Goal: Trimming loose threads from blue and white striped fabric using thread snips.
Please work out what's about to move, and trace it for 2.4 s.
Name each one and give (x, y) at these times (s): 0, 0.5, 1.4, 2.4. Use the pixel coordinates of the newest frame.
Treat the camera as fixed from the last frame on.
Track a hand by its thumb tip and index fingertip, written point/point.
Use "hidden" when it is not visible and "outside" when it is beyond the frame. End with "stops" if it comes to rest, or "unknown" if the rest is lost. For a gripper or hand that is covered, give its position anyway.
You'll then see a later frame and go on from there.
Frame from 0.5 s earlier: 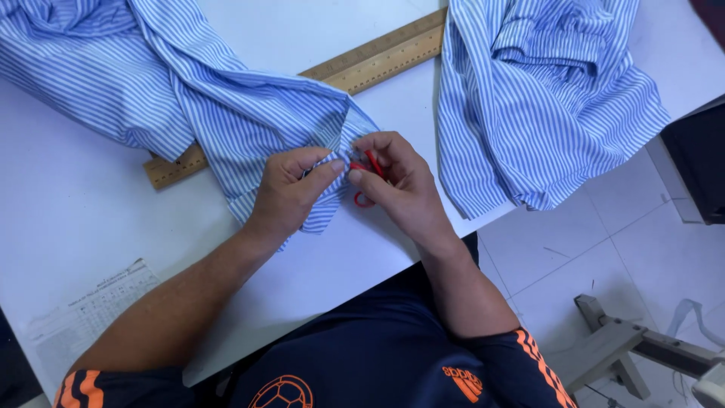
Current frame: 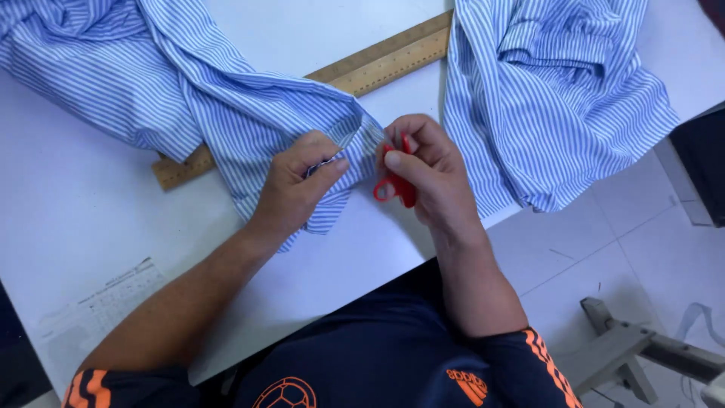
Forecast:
red thread snips: (397, 176) (373, 179) stops
right hand: (384, 161)/(387, 139) (356, 183)/(357, 158) (358, 178)/(356, 156) (361, 179)/(356, 156)

